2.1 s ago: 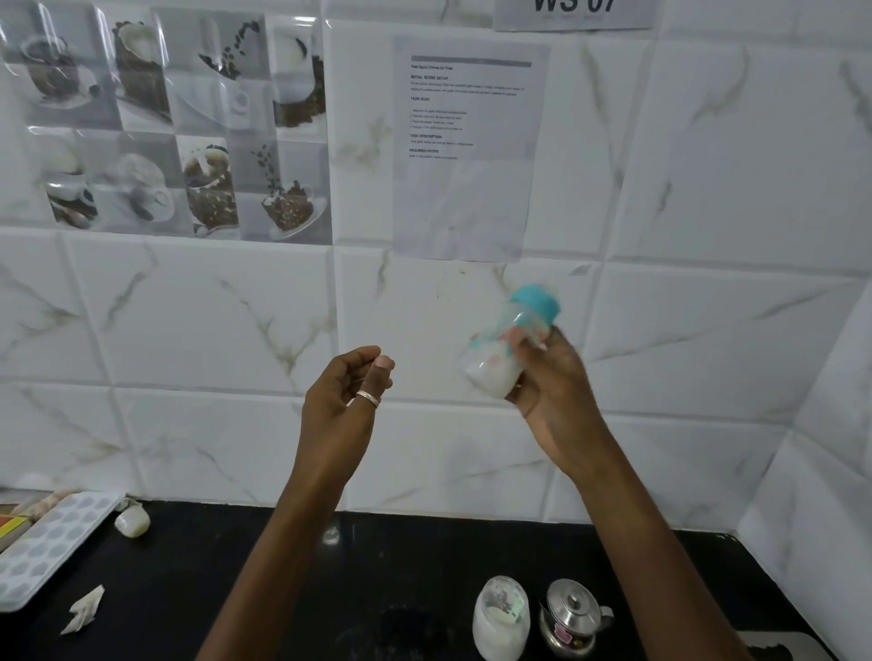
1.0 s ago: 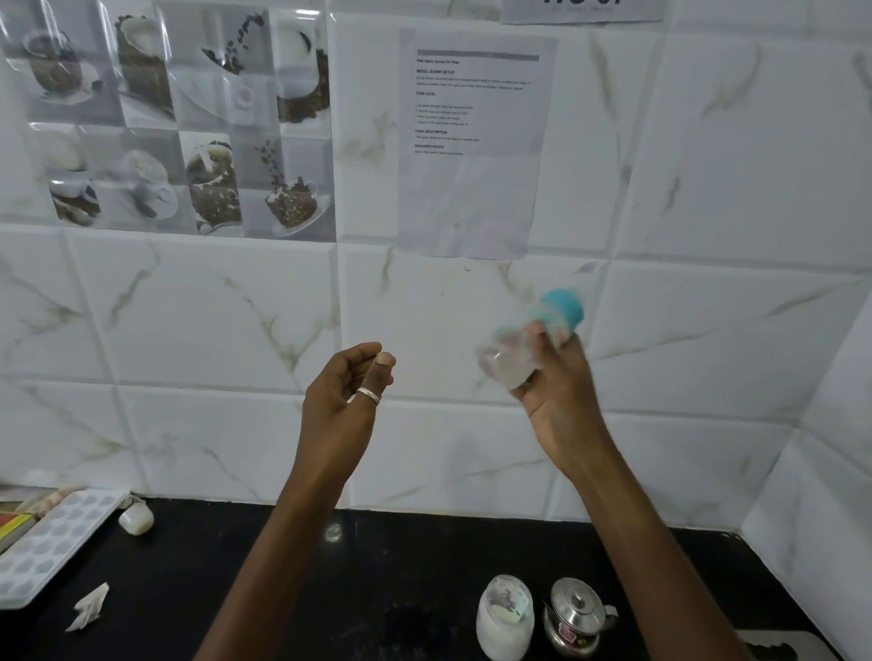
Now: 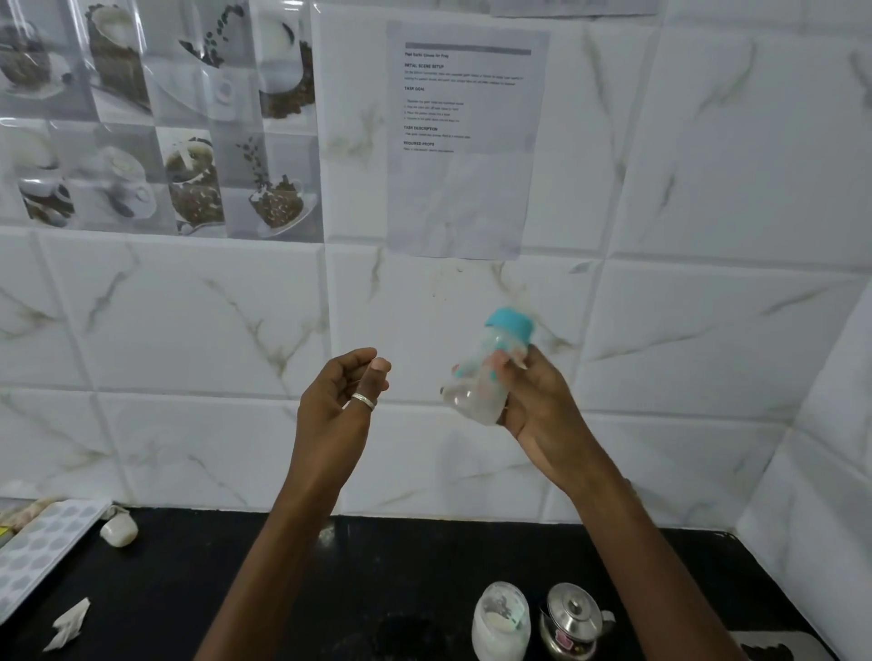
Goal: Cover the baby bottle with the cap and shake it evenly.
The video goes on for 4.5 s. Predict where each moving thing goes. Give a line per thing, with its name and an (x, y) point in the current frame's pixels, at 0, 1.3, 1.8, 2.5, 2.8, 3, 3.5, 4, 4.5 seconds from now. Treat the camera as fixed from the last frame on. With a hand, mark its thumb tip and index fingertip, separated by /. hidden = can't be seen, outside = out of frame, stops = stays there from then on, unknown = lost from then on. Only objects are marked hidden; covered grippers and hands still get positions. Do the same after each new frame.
baby bottle with blue collar: (489, 365) (475, 378) (539, 333) (462, 395) (439, 420) (423, 441) (398, 527) (405, 598) (409, 611)
left hand: (384, 362)/(380, 353) (376, 364)/(373, 355) (371, 366)/(369, 356) (384, 388)/(380, 376) (406, 434)/(401, 405) (403, 456)/(401, 424) (385, 568)/(384, 514) (383, 638)/(395, 584) (387, 648)/(398, 597)
right hand: (496, 346)/(491, 335) (475, 359)/(474, 352) (542, 320)/(533, 309) (451, 394)/(467, 364) (424, 420)/(446, 385) (408, 442)/(432, 406) (382, 543)/(406, 498) (391, 620)/(409, 572) (398, 632)/(414, 587)

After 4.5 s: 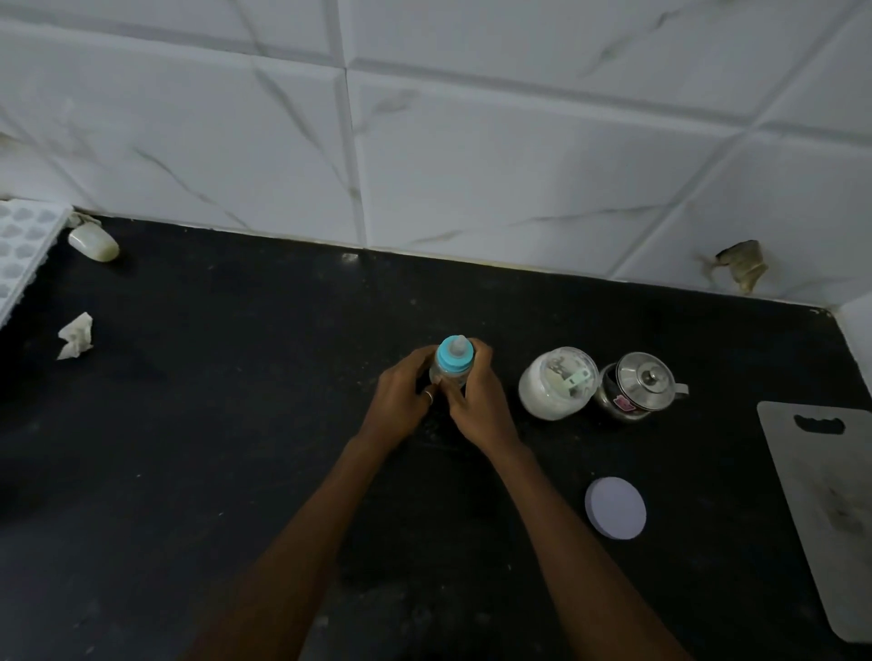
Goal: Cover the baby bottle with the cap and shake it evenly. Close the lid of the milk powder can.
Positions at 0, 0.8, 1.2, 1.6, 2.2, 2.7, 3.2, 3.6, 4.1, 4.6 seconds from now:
clear milk powder jar: (557, 384) (557, 384) (557, 384) (557, 384) (557, 384) (557, 384) (558, 385) (565, 376) (605, 328) (613, 309)
round lavender lid: (616, 508) (616, 508) (616, 508) (616, 508) (606, 503) (648, 452) (642, 413) (660, 405) (748, 295) (779, 270)
left hand: (428, 393)/(441, 348) (428, 411)/(407, 363) (492, 454)/(470, 409) (553, 508)/(534, 452) (542, 509)/(524, 454) (566, 452)/(518, 387) (593, 432)/(531, 356) (595, 416)/(556, 352) (615, 373)/(687, 303) (649, 383)/(631, 267)
right hand: (441, 382)/(461, 341) (464, 397)/(494, 348) (560, 441)/(583, 395) (617, 517)/(641, 461) (605, 540)/(596, 474) (635, 476)/(653, 408) (627, 435)/(648, 370) (643, 427)/(669, 360) (719, 344)/(749, 203) (796, 335)/(718, 206)

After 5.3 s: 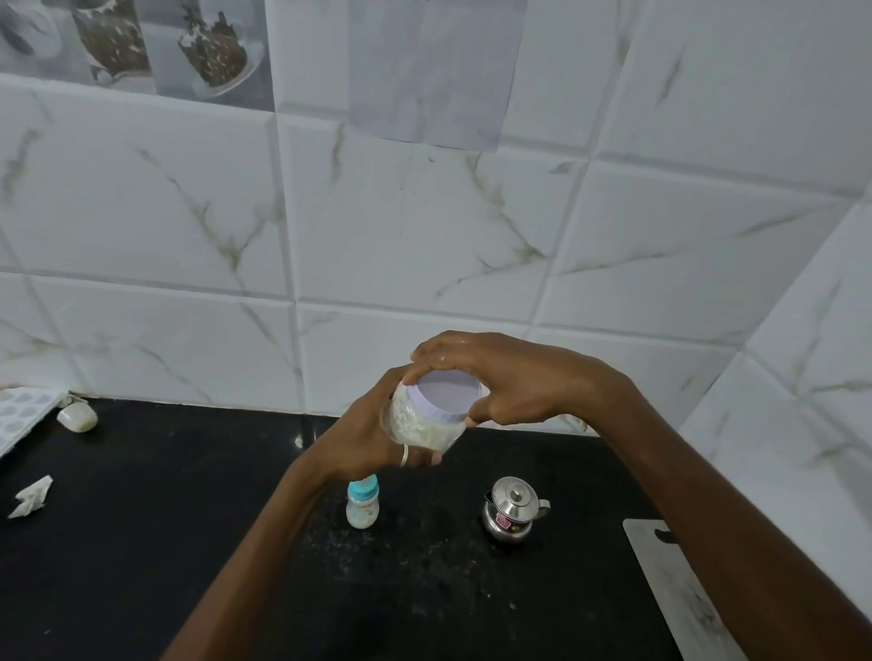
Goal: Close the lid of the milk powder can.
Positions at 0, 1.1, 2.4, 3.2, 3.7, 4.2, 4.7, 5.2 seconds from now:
round lavender lid: (446, 394) (435, 378) (442, 394) (455, 390) (439, 375) (447, 385) (440, 380) (427, 383)
left hand: (438, 457)/(429, 371) (439, 443)/(431, 393) (420, 454)/(438, 375) (443, 448)/(441, 361) (444, 442)/(429, 365) (453, 451)/(450, 388) (448, 463)/(438, 380) (434, 456)/(433, 403)
right hand: (465, 416)/(407, 374) (416, 398)/(419, 343) (437, 418)/(398, 360) (437, 420)/(407, 338) (421, 394)/(404, 340) (412, 407)/(429, 350) (414, 393)/(430, 351) (401, 383)/(436, 364)

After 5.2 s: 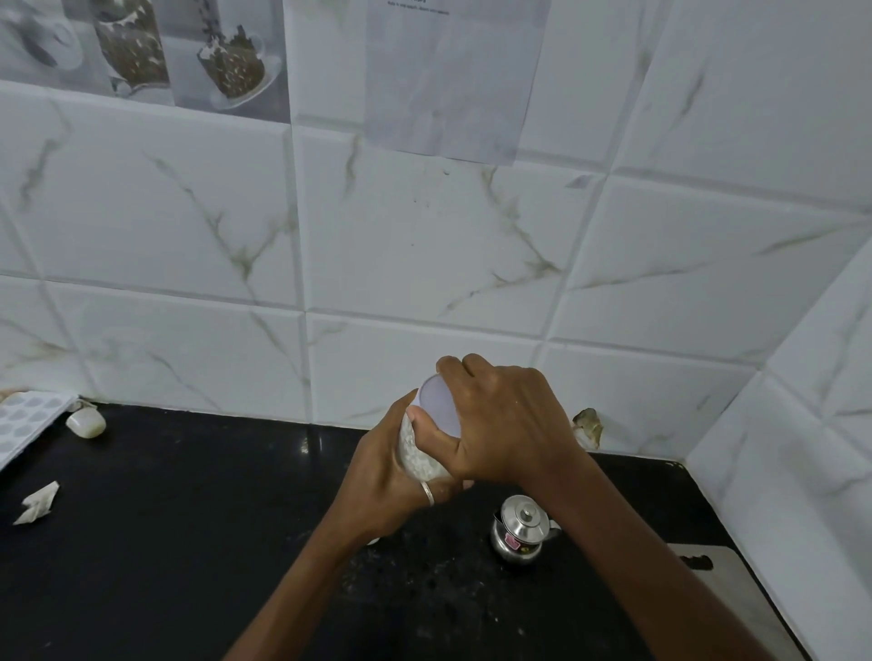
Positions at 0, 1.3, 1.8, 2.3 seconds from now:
clear milk powder jar: (426, 446) (455, 491) (444, 530) (447, 531)
round lavender lid: (440, 405) (457, 463) (442, 510) (447, 512)
left hand: (445, 478)/(445, 423) (461, 519)/(465, 463) (454, 553)/(429, 499) (453, 548)/(429, 500)
right hand: (413, 404)/(449, 384) (437, 497)/(463, 453) (431, 543)/(450, 493) (435, 546)/(454, 497)

